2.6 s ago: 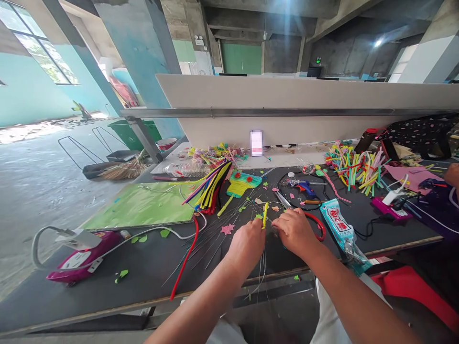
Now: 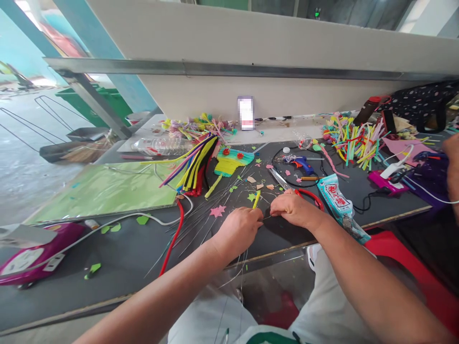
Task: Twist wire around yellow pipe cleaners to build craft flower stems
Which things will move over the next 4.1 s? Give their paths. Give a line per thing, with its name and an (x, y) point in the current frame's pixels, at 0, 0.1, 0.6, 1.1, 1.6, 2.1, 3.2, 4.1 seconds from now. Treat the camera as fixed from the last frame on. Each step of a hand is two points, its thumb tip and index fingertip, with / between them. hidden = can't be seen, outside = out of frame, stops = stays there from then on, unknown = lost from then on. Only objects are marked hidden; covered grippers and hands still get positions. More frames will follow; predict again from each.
yellow pipe cleaner with thin wire: (255, 204) (255, 205) (256, 206) (252, 207) (241, 220) (242, 219) (257, 254) (276, 273)
left hand: (261, 222)/(262, 222) (259, 222)/(261, 223) (257, 222)/(260, 227) (258, 228)/(261, 228) (239, 213)/(242, 215) (230, 198)/(227, 198) (238, 214)/(248, 218) (262, 234)/(269, 240)
right hand: (276, 209)/(274, 218) (275, 211)/(272, 218) (274, 213)/(270, 222) (274, 215)/(268, 223) (285, 207)/(277, 205) (272, 195)/(264, 193) (273, 206)/(277, 202) (266, 218)/(267, 222)

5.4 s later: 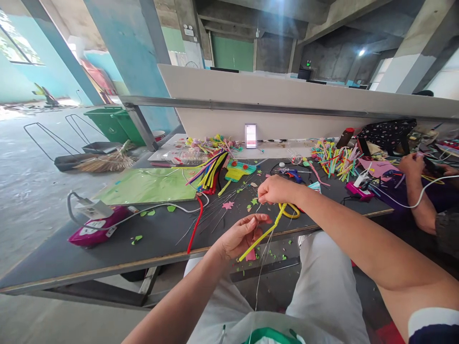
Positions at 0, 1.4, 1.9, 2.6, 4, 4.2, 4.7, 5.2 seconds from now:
yellow pipe cleaner with thin wire: (267, 233) (259, 205) (255, 201) (260, 197) (271, 197) (272, 197) (274, 198) (268, 209)
left hand: (258, 222)/(266, 219) (271, 211)/(270, 210) (266, 206)/(264, 212) (261, 198)/(264, 196) (272, 200)/(272, 199) (271, 201)/(272, 202) (265, 195)/(269, 195) (253, 200)/(258, 204)
right hand: (261, 200)/(262, 204) (274, 203)/(269, 204) (267, 212)/(264, 202) (265, 208)/(262, 212) (270, 206)/(269, 211) (271, 206)/(270, 212) (272, 206)/(271, 209) (268, 217)/(267, 225)

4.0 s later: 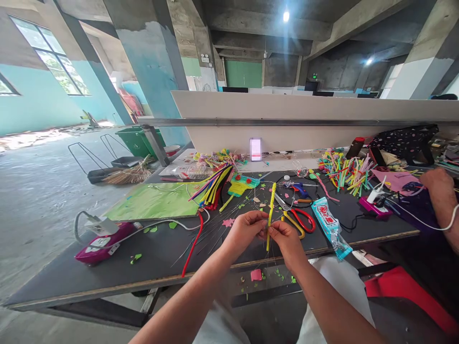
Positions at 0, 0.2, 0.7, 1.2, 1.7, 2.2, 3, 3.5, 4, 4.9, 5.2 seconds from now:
yellow pipe cleaner with thin wire: (270, 218) (270, 218) (272, 219) (266, 231) (263, 233) (263, 233) (263, 234) (268, 233) (264, 233) (264, 240) (260, 247)
left hand: (270, 222)/(271, 220) (269, 223)/(270, 223) (262, 216)/(266, 216) (249, 222)/(254, 227) (247, 227)/(248, 228) (247, 226)/(247, 228) (247, 225)/(247, 225) (264, 233)/(273, 230) (270, 236)/(273, 243) (272, 242)/(275, 252) (269, 248)/(272, 259)
right hand: (269, 228)/(268, 233) (269, 228)/(269, 234) (271, 228)/(270, 230) (266, 240)/(265, 249) (265, 243)/(264, 253) (264, 243)/(264, 253) (264, 243)/(265, 254) (267, 242)/(266, 251) (263, 242)/(259, 246) (276, 235)/(274, 234) (287, 224)/(282, 218)

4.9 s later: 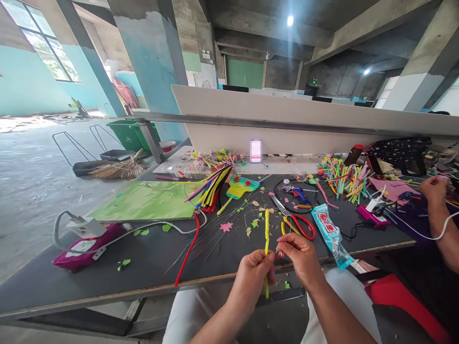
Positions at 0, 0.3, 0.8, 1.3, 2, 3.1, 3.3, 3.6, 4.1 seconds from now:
yellow pipe cleaner with thin wire: (267, 249) (263, 257) (269, 267) (271, 269) (268, 250) (260, 251) (254, 272) (254, 258) (254, 262)
left hand: (276, 253)/(278, 262) (272, 259)/(274, 270) (278, 268)/(281, 281) (278, 270)/(283, 283) (276, 261)/(276, 280) (267, 269)/(268, 259) (262, 258)/(268, 256) (266, 260)/(267, 262) (265, 262)/(266, 262)
right hand: (279, 244)/(278, 243) (292, 233)/(286, 226) (299, 233)/(290, 229) (294, 228)/(291, 231) (260, 253)/(254, 256) (271, 251)/(271, 260) (268, 254)/(270, 263) (269, 252)/(266, 252) (275, 243)/(271, 248)

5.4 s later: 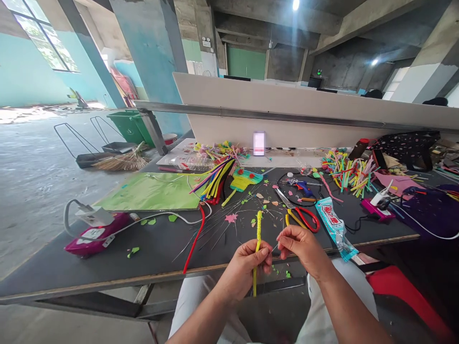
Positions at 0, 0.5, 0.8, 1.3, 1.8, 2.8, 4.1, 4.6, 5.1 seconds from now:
yellow pipe cleaner with thin wire: (257, 249) (258, 238) (259, 226) (260, 230) (261, 228) (258, 231) (257, 220) stops
left hand: (269, 249)/(271, 252) (256, 249)/(257, 237) (271, 245)/(275, 248) (272, 243)/(272, 245) (268, 241)/(269, 246) (262, 248)/(266, 247) (265, 234)/(261, 240) stops
right hand: (279, 237)/(280, 242) (279, 225)/(280, 232) (277, 226)/(277, 233) (279, 229)/(280, 237) (280, 226)/(277, 231) (278, 233)/(278, 240) (280, 234)/(279, 241) (278, 234)/(277, 241) (275, 233)/(274, 238)

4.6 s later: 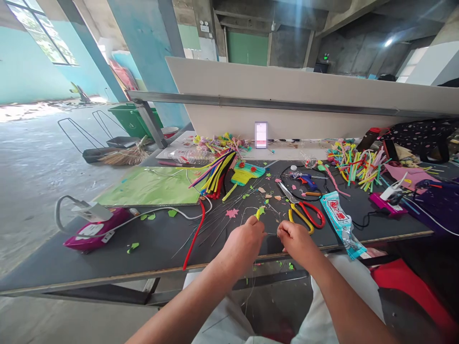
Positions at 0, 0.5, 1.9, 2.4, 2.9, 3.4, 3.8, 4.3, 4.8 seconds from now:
yellow pipe cleaner with thin wire: (258, 216) (256, 216) (257, 222) (257, 226) (256, 239) (252, 249) (248, 250) stops
left hand: (266, 232)/(262, 236) (265, 233)/(263, 239) (261, 236)/(262, 242) (259, 239)/(262, 242) (261, 256)/(266, 256) (269, 262)/(278, 263) (268, 262)/(277, 260) (266, 262)/(273, 258) (265, 262)/(272, 258)
right hand: (281, 231)/(280, 238) (278, 230)/(277, 234) (268, 235)/(270, 234) (269, 235)/(270, 236) (270, 235)/(271, 237) (273, 237)/(272, 238) (268, 235)/(268, 237) stops

